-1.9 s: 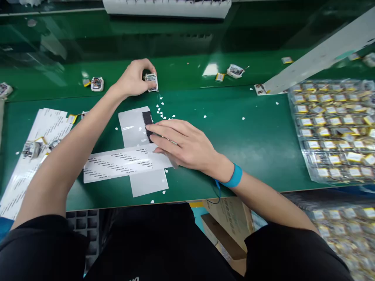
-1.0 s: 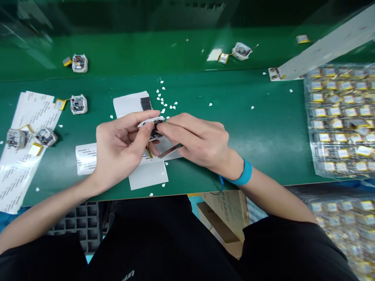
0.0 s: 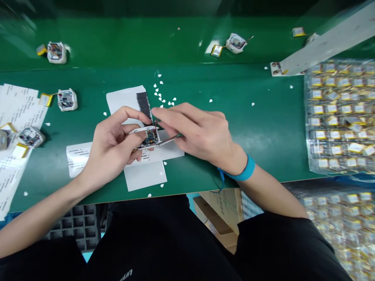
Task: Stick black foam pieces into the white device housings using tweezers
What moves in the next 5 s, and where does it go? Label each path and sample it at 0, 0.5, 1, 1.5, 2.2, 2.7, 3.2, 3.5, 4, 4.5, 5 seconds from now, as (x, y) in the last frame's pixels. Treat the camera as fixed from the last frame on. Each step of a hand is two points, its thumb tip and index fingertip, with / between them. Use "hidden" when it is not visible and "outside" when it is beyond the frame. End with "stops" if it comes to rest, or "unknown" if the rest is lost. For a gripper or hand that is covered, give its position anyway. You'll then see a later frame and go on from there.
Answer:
metal tweezers: (170, 140) (163, 153) (166, 149) (167, 140) (169, 130) (166, 128) (185, 111) (179, 119) (181, 116) (181, 117) (177, 117)
white device housing with yellow battery: (146, 137) (147, 139) (148, 141) (144, 152) (129, 151) (129, 152) (133, 152) (149, 153) stops
left hand: (158, 133)/(150, 128) (160, 135)/(145, 134) (154, 133)/(144, 140) (153, 150)/(145, 143) (134, 149)/(131, 147) (133, 149)/(131, 147) (140, 155)/(143, 143) (155, 160)/(160, 143) (154, 157)/(160, 140) stops
right hand: (176, 117)/(155, 113) (169, 131)/(151, 127) (163, 133)/(148, 132) unknown

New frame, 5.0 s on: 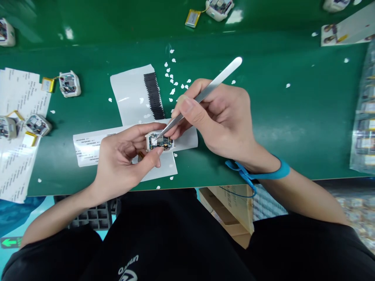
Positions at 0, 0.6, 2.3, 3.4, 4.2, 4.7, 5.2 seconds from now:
metal tweezers: (199, 98) (198, 101) (197, 98) (254, 56) (207, 145) (196, 151) (221, 133)
white device housing with yellow battery: (160, 141) (159, 143) (155, 136) (89, 48) (130, 101) (138, 114) (141, 109)
small black foam strip: hidden hidden hidden (163, 84) (139, 118) (140, 128) hidden
left hand: (163, 149)/(169, 127) (161, 143)/(169, 133) (148, 134)/(155, 135) (92, 73)/(91, 83) (132, 104)/(115, 112) (147, 116)/(125, 122) (146, 111)/(139, 105)
right hand: (168, 106)/(175, 120) (165, 113)/(173, 124) (175, 109)/(182, 122) (213, 59)/(191, 81) (171, 142)/(163, 143) (165, 149)/(157, 146) (168, 139)/(164, 141)

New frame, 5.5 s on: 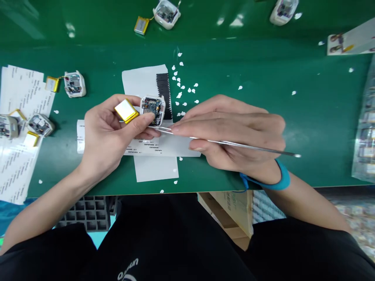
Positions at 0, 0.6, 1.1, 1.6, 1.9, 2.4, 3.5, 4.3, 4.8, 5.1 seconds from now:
metal tweezers: (226, 142) (209, 153) (222, 136) (194, 145) (190, 156) (194, 155) (193, 165) (190, 135) (271, 130) (195, 126)
white device housing with yellow battery: (152, 111) hidden hidden (35, 10) stops
white device housing with yellow battery: (166, 13) (166, 13) outside (164, 129) (160, 131) (157, 132) (162, 136) (167, 142) (161, 155) (149, 153)
left hand: (161, 119)/(147, 108) (105, 10)/outside outside (171, 120)/(177, 119) (164, 125)/(174, 117) (158, 122)/(166, 123) (172, 134)/(168, 121) (169, 137)/(158, 143) (161, 151)/(162, 144) (148, 153)/(150, 147)
right hand: (184, 136)/(173, 134) (179, 151)/(172, 135) (216, 126)/(191, 129) (177, 130)/(176, 128) (173, 131)/(173, 126) (173, 139)/(167, 131) (191, 128)/(177, 123) (175, 134)/(171, 132) (210, 128)/(176, 140) (170, 131)/(168, 136)

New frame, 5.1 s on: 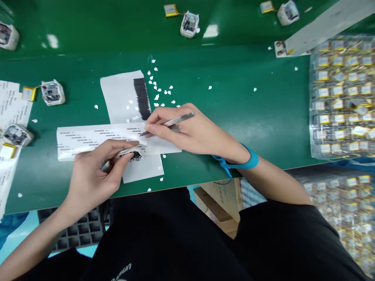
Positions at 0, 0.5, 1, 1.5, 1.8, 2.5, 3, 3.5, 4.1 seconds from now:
metal tweezers: (168, 123) (165, 123) (177, 93) (195, 92) (202, 87) (200, 90) (197, 90) (199, 89) (179, 92)
white device housing with yellow battery: (131, 154) (136, 154) (128, 156) (153, 138) (155, 141) (153, 135) (154, 136) (153, 136) (138, 138)
left hand: (130, 154)/(132, 147) (135, 154)/(134, 150) (129, 154)/(128, 147) (158, 148)/(160, 128) (159, 146)/(161, 125) (161, 146)/(157, 124) (161, 146)/(157, 123) (159, 141)/(156, 124) (134, 136)/(142, 135)
right hand: (145, 130)/(146, 135) (147, 137)/(149, 146) (153, 101)/(158, 116) (163, 102)/(167, 118) (163, 101)/(170, 118) (157, 110)/(162, 121) (159, 105)/(160, 121) (155, 118)/(158, 123) (152, 104)/(160, 117)

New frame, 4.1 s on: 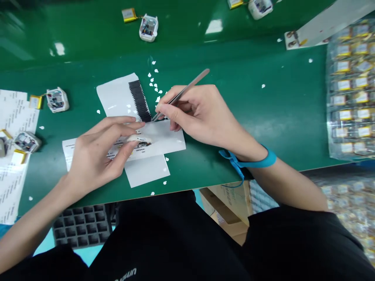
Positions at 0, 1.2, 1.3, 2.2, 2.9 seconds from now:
metal tweezers: (180, 94) (207, 65) (214, 65) (180, 166) (190, 141)
white device housing with yellow battery: (139, 142) (34, 175) (51, 164) (123, 121) (131, 126)
small black foam strip: hidden (149, 116) (145, 121) (129, 133) hidden
left hand: (135, 140)/(143, 139) (99, 152)/(92, 143) unknown
right hand: (152, 108)/(161, 120) (178, 74)/(175, 96) (183, 74)/(175, 96) (150, 151)/(143, 151) (147, 146)/(143, 148)

